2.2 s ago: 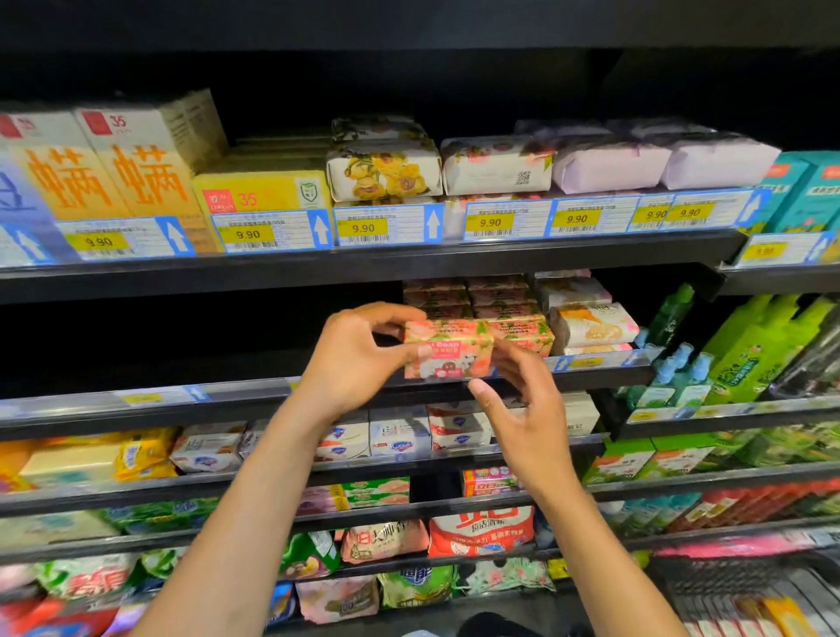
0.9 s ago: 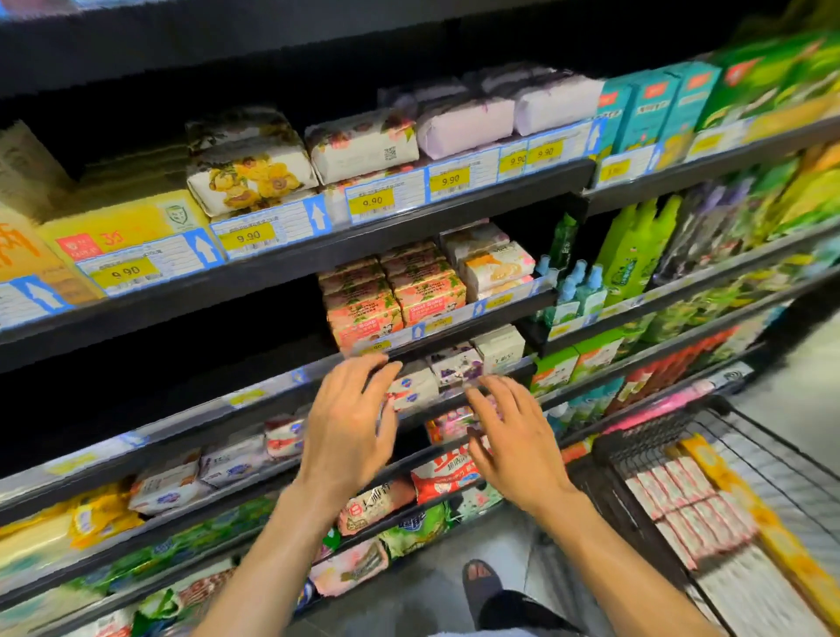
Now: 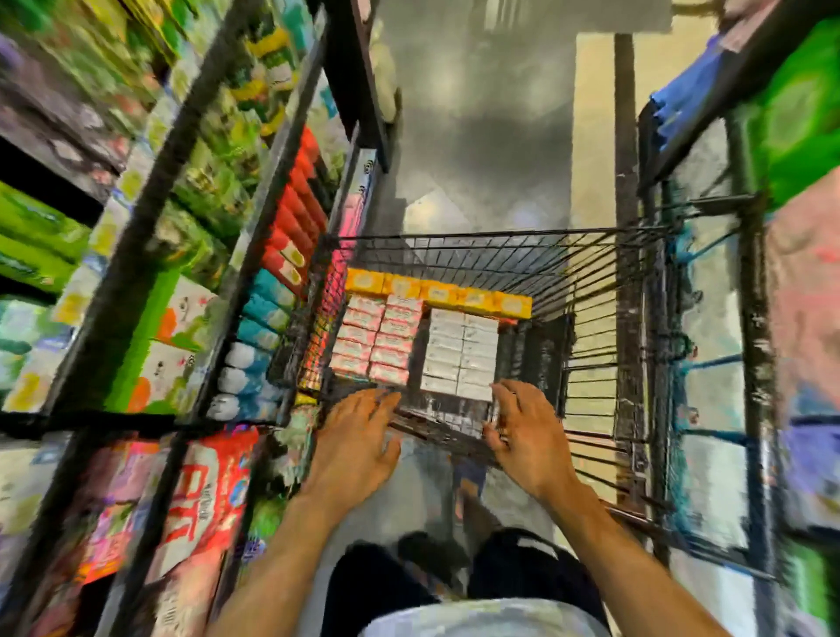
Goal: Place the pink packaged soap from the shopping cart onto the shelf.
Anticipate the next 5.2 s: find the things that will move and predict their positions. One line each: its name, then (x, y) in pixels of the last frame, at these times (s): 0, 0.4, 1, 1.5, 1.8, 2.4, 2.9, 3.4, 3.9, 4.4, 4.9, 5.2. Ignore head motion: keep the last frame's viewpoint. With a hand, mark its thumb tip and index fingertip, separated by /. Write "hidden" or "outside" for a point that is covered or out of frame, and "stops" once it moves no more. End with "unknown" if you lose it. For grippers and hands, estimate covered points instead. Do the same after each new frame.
pink and white soap box: (348, 364) (348, 364) (348, 364) (355, 367) (348, 345) (178, 472) outside hidden outside outside outside hidden
pink and white soap box: (387, 374) (387, 374) (387, 374) (387, 375) (401, 360) (317, 392) outside outside outside outside outside outside
left hand: (396, 439)/(391, 405) (406, 386)/(403, 365) (339, 381)/(352, 359) (339, 375)/(350, 361) (348, 360)/(342, 343) (166, 466)/(167, 463) outside unknown
right hand: (490, 432)/(500, 391) (475, 391)/(480, 365) (399, 392)/(401, 368) (399, 392)/(400, 371) (401, 372)/(411, 362) (324, 390)/(317, 376) outside outside outside outside outside outside

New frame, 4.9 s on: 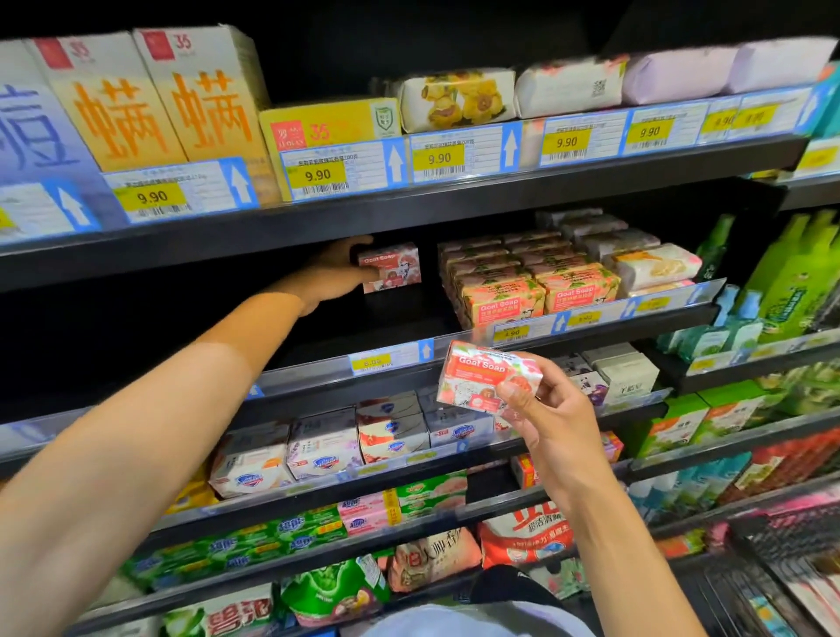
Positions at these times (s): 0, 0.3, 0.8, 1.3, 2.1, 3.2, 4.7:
pink and white soap box: (490, 380) (464, 356) (401, 278) (400, 276) (397, 274) hidden hidden
pink and white soap box: (822, 616) (822, 616) (822, 616) (822, 616) (822, 616) (822, 616) outside
left hand: (382, 273)/(376, 239) (427, 356)/(434, 306) (375, 283)/(374, 253) (376, 281)/(376, 260) (383, 293)/(389, 255) outside outside
right hand: (501, 388)/(505, 362) (479, 363)/(486, 331) (442, 386)/(450, 360) (451, 382)/(451, 363) (452, 406)/(447, 362) outside outside

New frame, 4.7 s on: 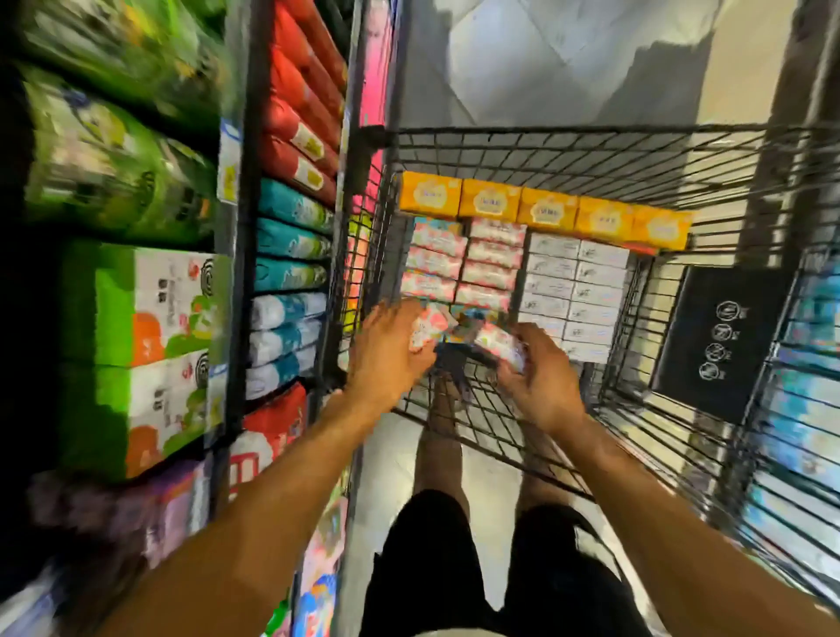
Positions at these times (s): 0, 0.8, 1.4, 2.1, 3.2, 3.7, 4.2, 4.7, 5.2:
pink and white soap box: (428, 327) outside outside outside outside outside stops
pink and white soap box: (497, 344) outside outside outside outside hidden outside outside outside
left hand: (427, 349)/(418, 316) outside outside outside outside unknown
right hand: (497, 363)/(504, 333) outside outside outside outside unknown

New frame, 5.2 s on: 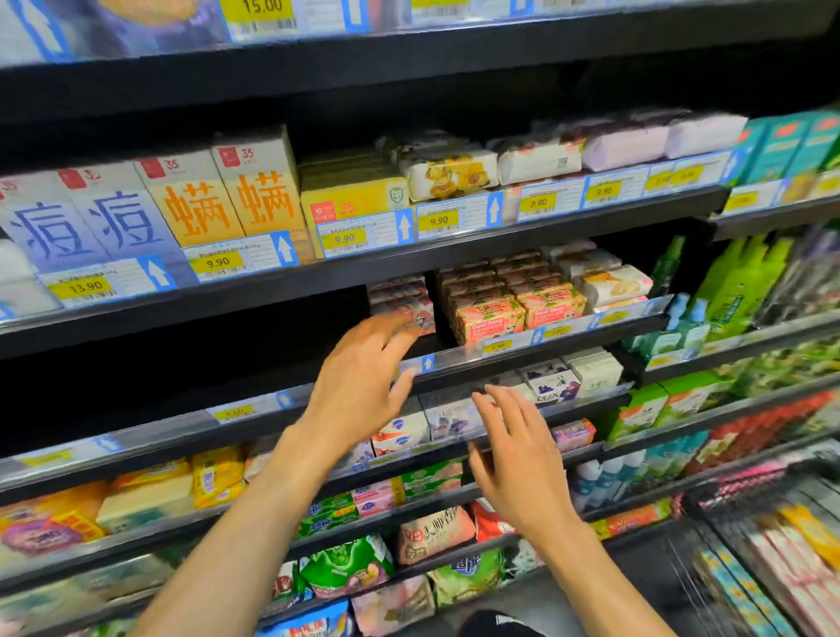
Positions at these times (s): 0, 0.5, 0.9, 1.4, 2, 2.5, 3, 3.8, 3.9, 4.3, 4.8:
pink and white soap box: (772, 561) (772, 561) (772, 561) (772, 561) (772, 568) (788, 560) (798, 504) (521, 508) (484, 499) (417, 354) (406, 326)
pink and white soap box: (816, 619) (816, 619) (816, 619) (816, 619) (810, 614) (826, 618) outside (651, 497) (626, 502) (560, 459) (516, 399)
left hand: (412, 371)/(415, 330) (600, 529)/(607, 477) (825, 564)/(812, 528) (833, 568)/(821, 553) (735, 553)/(767, 555) (769, 556)/(781, 547) (787, 510)/(765, 475) (509, 521)/(482, 487) (467, 514)/(444, 479) (400, 369)/(383, 344) (385, 330)/(374, 310)
right hand: (474, 447)/(480, 398) (709, 590)/(741, 553) outside outside (817, 634)/(828, 625) (825, 634)/outside outside (661, 512)/(655, 483) (635, 518)/(630, 492) (572, 474)/(568, 437) (528, 404)/(528, 379)

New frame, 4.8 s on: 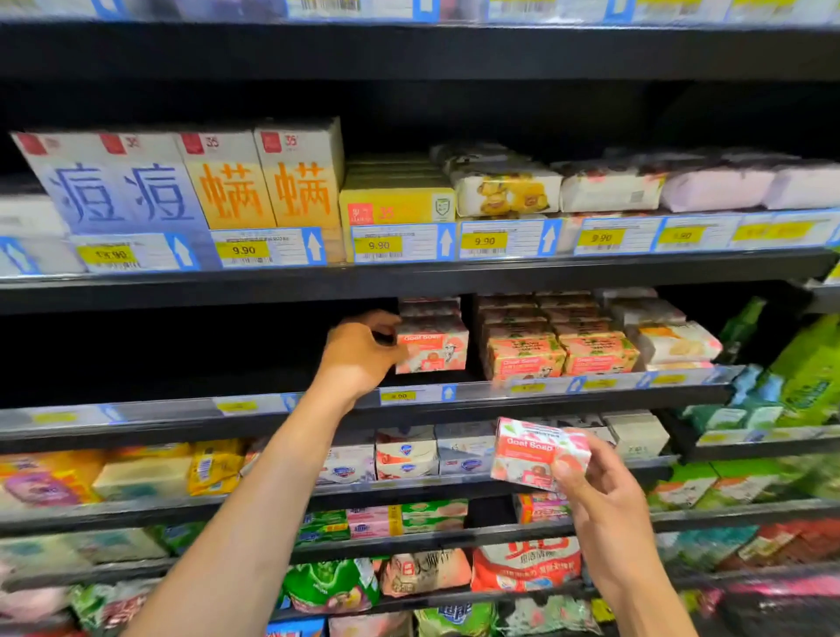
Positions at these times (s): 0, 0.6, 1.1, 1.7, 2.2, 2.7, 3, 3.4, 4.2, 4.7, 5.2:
pink and white soap box: (541, 454) (502, 443) (455, 349) (438, 361) stops
left hand: (409, 349)/(401, 325) (417, 357)/(403, 334) (377, 392)/(382, 363) (376, 426)/(384, 383) (376, 429)/(384, 383) (375, 419)/(380, 378) (375, 420)/(380, 378) (376, 424)/(381, 379) (466, 515)/(473, 452) outside/(802, 578) outside
right hand: (554, 464)/(558, 433) (508, 461)/(523, 428) (472, 365)/(476, 326) (459, 370)/(456, 344) (457, 365)/(448, 337) (421, 314)/(407, 282) (421, 320)/(406, 291) (422, 317)/(411, 288) (582, 461)/(599, 400) outside outside

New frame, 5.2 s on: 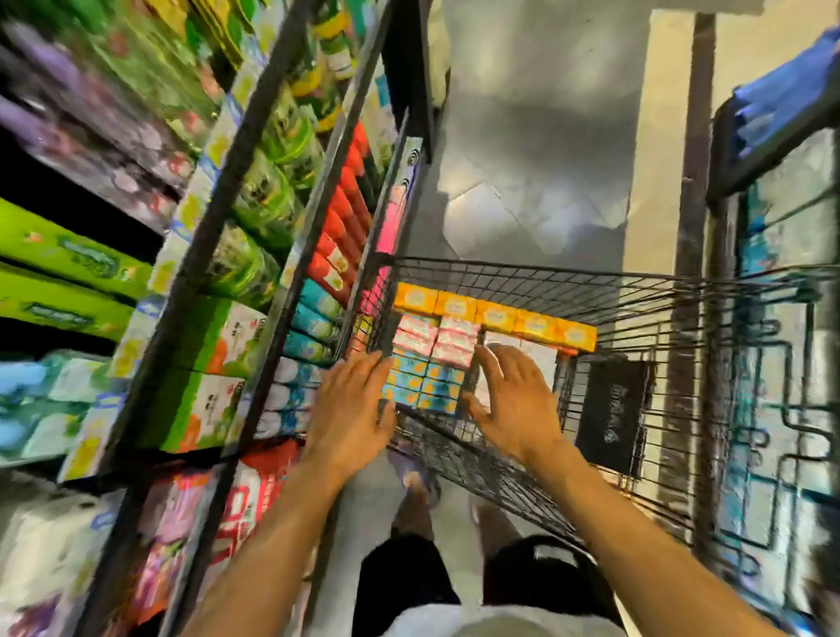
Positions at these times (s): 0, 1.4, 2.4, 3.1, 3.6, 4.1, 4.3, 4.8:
pink and white soap box: (412, 343) (416, 354) outside outside hidden outside outside outside
pink and white soap box: (451, 355) (467, 360) outside outside outside outside outside outside
left hand: (390, 406)/(386, 364) (406, 367)/(410, 345) outside outside unknown
right hand: (468, 394)/(484, 351) (466, 367)/(475, 358) outside/(325, 636) outside outside outside outside outside

